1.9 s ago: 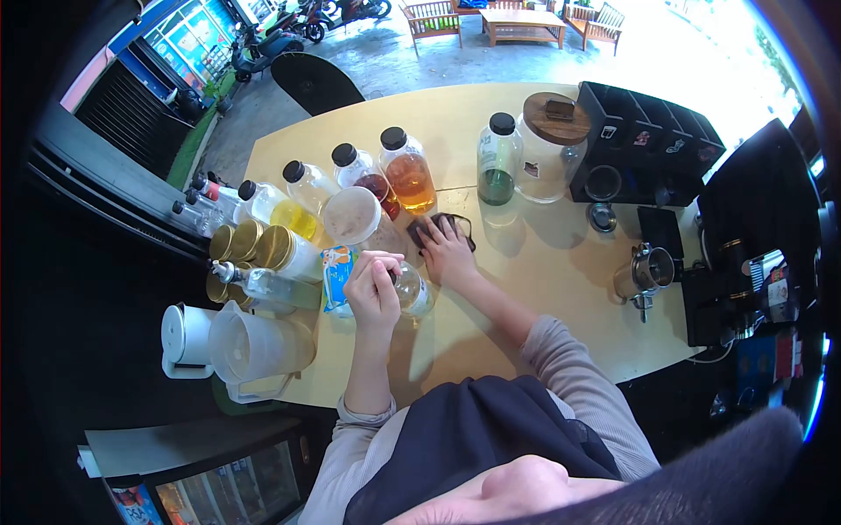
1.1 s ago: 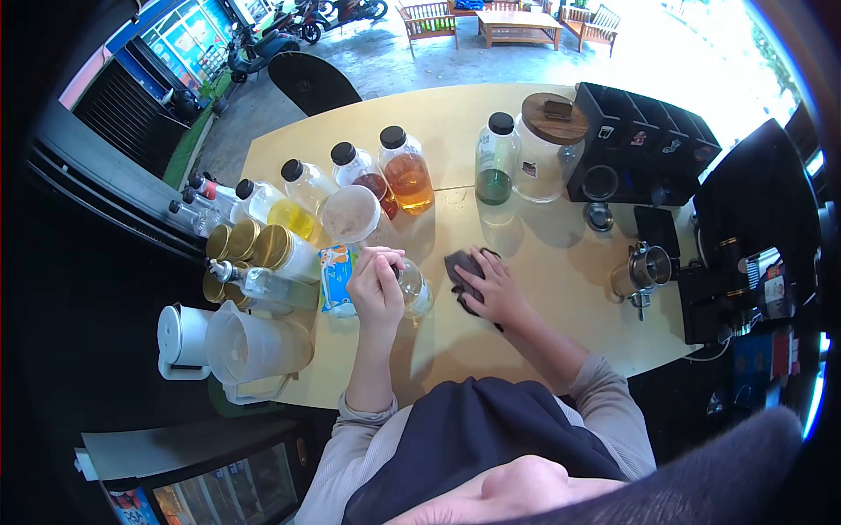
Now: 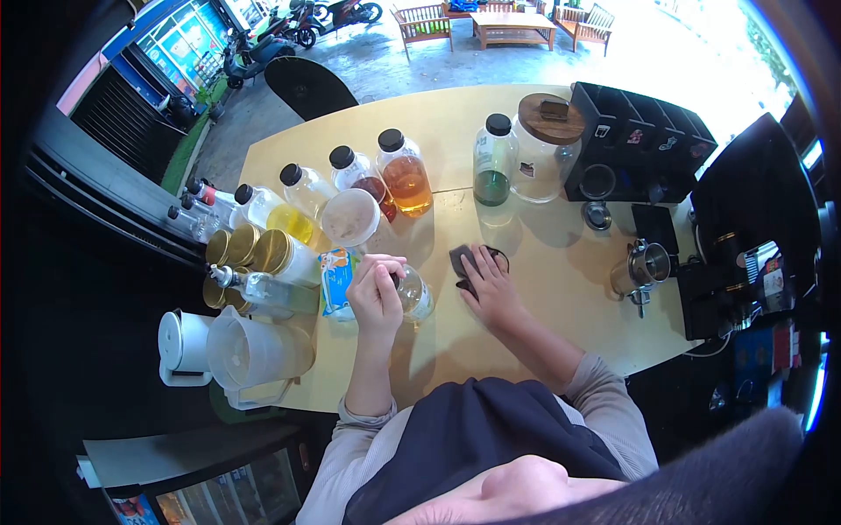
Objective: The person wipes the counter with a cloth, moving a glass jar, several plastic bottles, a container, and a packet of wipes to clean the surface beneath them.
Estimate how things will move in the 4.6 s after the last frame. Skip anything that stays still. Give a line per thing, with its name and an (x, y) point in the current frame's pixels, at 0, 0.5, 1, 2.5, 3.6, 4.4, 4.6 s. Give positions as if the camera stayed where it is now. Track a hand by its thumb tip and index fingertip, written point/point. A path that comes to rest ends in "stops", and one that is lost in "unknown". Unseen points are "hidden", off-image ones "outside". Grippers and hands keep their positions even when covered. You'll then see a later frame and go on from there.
dark cleaning cloth: (469, 262) (451, 209) (459, 240) (448, 216) (453, 200) (460, 233) (454, 202)
right hand: (463, 289)/(468, 252) (435, 227)/(450, 195) (449, 261)/(458, 224) (441, 239)/(447, 209) (444, 217)/(447, 196) (453, 251)/(453, 230) (447, 219)/(447, 199)

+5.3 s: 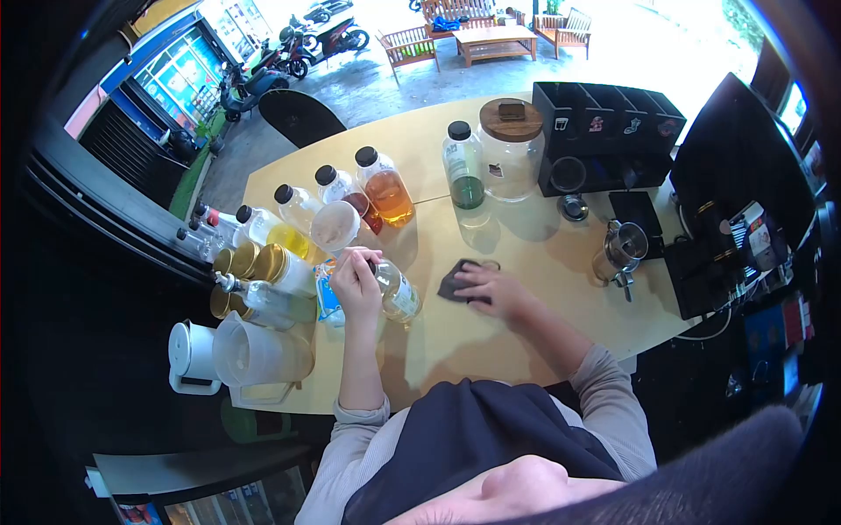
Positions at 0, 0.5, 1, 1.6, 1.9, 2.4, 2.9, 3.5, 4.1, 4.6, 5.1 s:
dark cleaning cloth: (460, 280) (490, 243) (489, 241) (488, 241) (489, 241) (488, 242) (488, 241) (487, 241) (482, 246) (442, 242) (427, 269)
black-capped bottle of pale clear liquid: (396, 291) (417, 240) (430, 198) (432, 181) (432, 181) (430, 182) (424, 174) stops
left hand: (357, 247)/(376, 258) (390, 186)/(403, 199) (414, 142)/(421, 151) (419, 125)/(426, 132) (419, 124)/(426, 131) (421, 123)/(425, 132) (472, 129)/(444, 110) (472, 137)/(447, 121) (428, 202)/(425, 178) (420, 258)/(413, 239) (371, 231)/(315, 236)
right hand: (475, 300)/(459, 288) (492, 262)/(487, 246) (493, 262)/(487, 246) (494, 262)/(488, 246) (494, 262)/(488, 246) (493, 263)/(487, 246) (493, 263)/(487, 246) (493, 262)/(487, 247) (484, 271)/(478, 253) (435, 263)/(432, 240) (431, 291)/(418, 274)

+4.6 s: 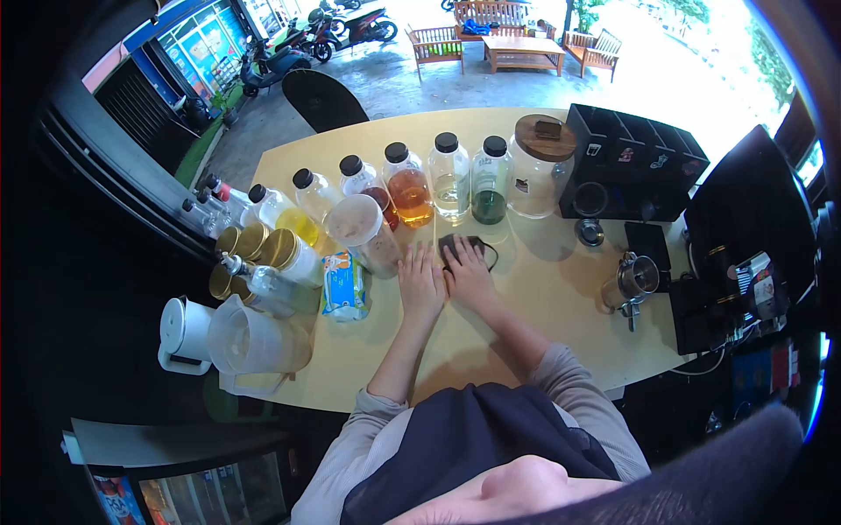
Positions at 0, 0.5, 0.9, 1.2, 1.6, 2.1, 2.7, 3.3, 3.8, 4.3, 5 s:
dark cleaning cloth: (459, 249) (441, 275) (441, 277) (441, 277) (408, 287) (389, 274) (405, 308) (384, 253) (342, 300) (352, 263) (473, 253)
translucent lidded plastic container: (363, 232) (356, 228) (366, 255) (357, 295) (318, 346) (302, 354) stops
blue packet of wipes: (343, 286) (343, 286) (343, 286) (343, 286) (343, 286) (343, 286) (342, 278) (380, 337) (371, 324) (359, 309) (343, 275)
left hand: (435, 263)/(431, 243) (393, 231)/(334, 228) (397, 265)/(341, 248) (387, 304)/(333, 285) (352, 352)/(310, 336) (336, 357)/(284, 371) (358, 294)/(334, 276) (385, 365)/(378, 347) (379, 356)/(373, 336) (368, 333)/(359, 315) (358, 291)/(340, 271)
right hand: (448, 270)/(448, 247) (442, 298)/(431, 279) (442, 300)/(433, 280) (436, 300)/(427, 283) (414, 308)/(398, 291) (392, 290)/(380, 274) (416, 325)/(399, 315) (383, 268)/(372, 254) (351, 313)/(334, 305) (359, 280)/(347, 267) (474, 269)/(466, 255)

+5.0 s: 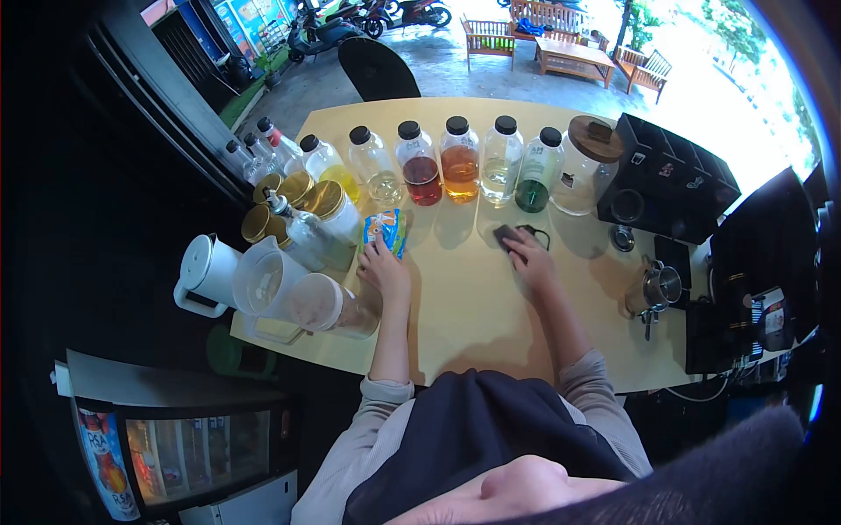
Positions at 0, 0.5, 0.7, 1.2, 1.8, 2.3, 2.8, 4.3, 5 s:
dark cleaning cloth: (513, 236) (482, 244) (499, 254) (473, 247) (488, 256) (487, 257) (487, 258) (456, 228) (439, 224)
black-capped bottle of amber liquid: (459, 160) (459, 160) (459, 160) (459, 160) (468, 163) (465, 178) (447, 218) (428, 246) (422, 253)
left hand: (394, 255)/(380, 232) (472, 232)/(453, 209) (469, 221)/(451, 202) (472, 138)/(451, 115) (474, 129)/(463, 111) (472, 139)/(464, 125) (449, 184)/(446, 165) (406, 187)/(420, 210) (400, 199)/(416, 220)
right hand: (510, 251)/(505, 237) (474, 262)/(467, 249) (502, 269)/(493, 258) (480, 261)/(470, 251) (495, 272)/(486, 264) (494, 272)/(485, 265) (495, 272)/(486, 263) (450, 253)/(446, 233) (436, 243)/(430, 220)

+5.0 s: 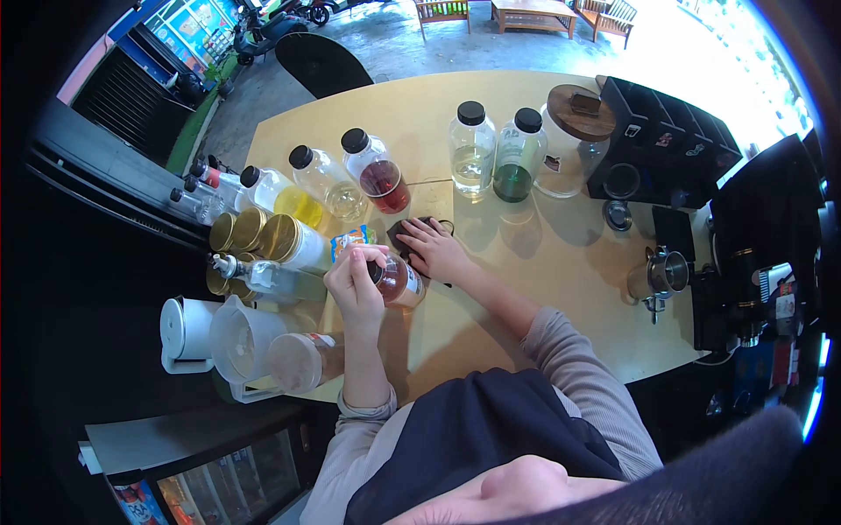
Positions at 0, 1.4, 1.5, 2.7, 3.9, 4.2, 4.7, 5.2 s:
dark cleaning cloth: (411, 234) (437, 207) (440, 220) (463, 257) (449, 230) (433, 186) (444, 251) (467, 258)
black-capped bottle of amber liquid: (397, 280) (394, 280) (395, 280) (396, 283) (399, 281) (399, 280) (402, 280) (422, 227)
left hand: (353, 243)/(378, 259) (353, 246)/(379, 257) (353, 245)/(379, 257) (352, 246)/(380, 264) (354, 247)/(382, 261) (354, 248)/(381, 262) (358, 245)/(384, 256) (390, 177)/(409, 186)
right hand: (412, 256)/(401, 232) (421, 233)/(424, 207) (426, 248)/(427, 221) (466, 286)/(454, 265) (443, 257)/(441, 225) (418, 210)/(426, 181) (458, 274)/(441, 258) (476, 286)/(460, 270)

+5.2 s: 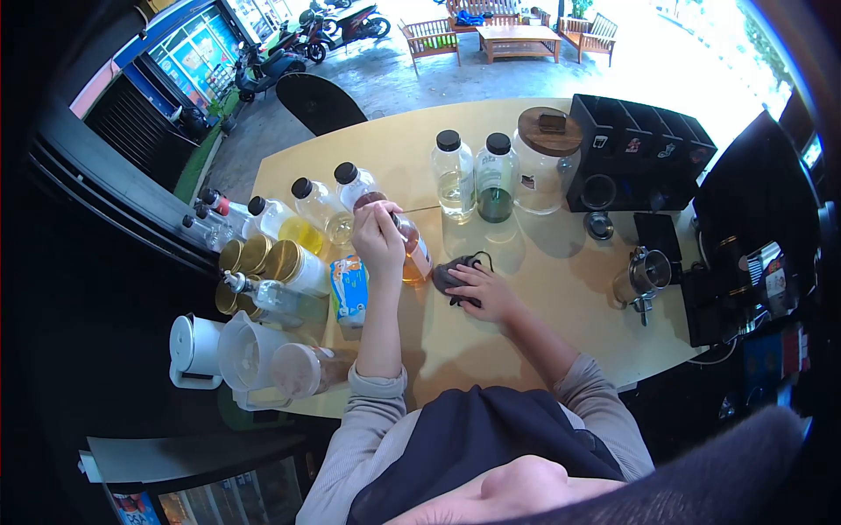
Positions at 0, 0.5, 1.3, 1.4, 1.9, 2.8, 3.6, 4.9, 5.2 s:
dark cleaning cloth: (455, 276) (453, 275) (453, 275) (453, 275) (454, 276) (452, 276) (481, 258) (401, 282) (394, 270)
black-capped bottle of amber liquid: (410, 247) (419, 218) (420, 195) (421, 196) (421, 194) (419, 193) (408, 193) stops
left hand: (377, 201)/(395, 209) (392, 161)/(404, 169) (406, 164)/(399, 150) (407, 163)/(398, 148) (417, 159)/(402, 145) (413, 158)/(402, 148) (428, 301)/(424, 288) (387, 307)/(380, 292) (389, 305)/(381, 292)
right hand: (465, 301)/(449, 287) (465, 301)/(449, 287) (466, 301)/(450, 287) (466, 301)/(451, 288) (466, 302)/(451, 288) (465, 302)/(451, 289) (461, 281)/(465, 246) (397, 304)/(388, 282) (388, 289)/(381, 268)

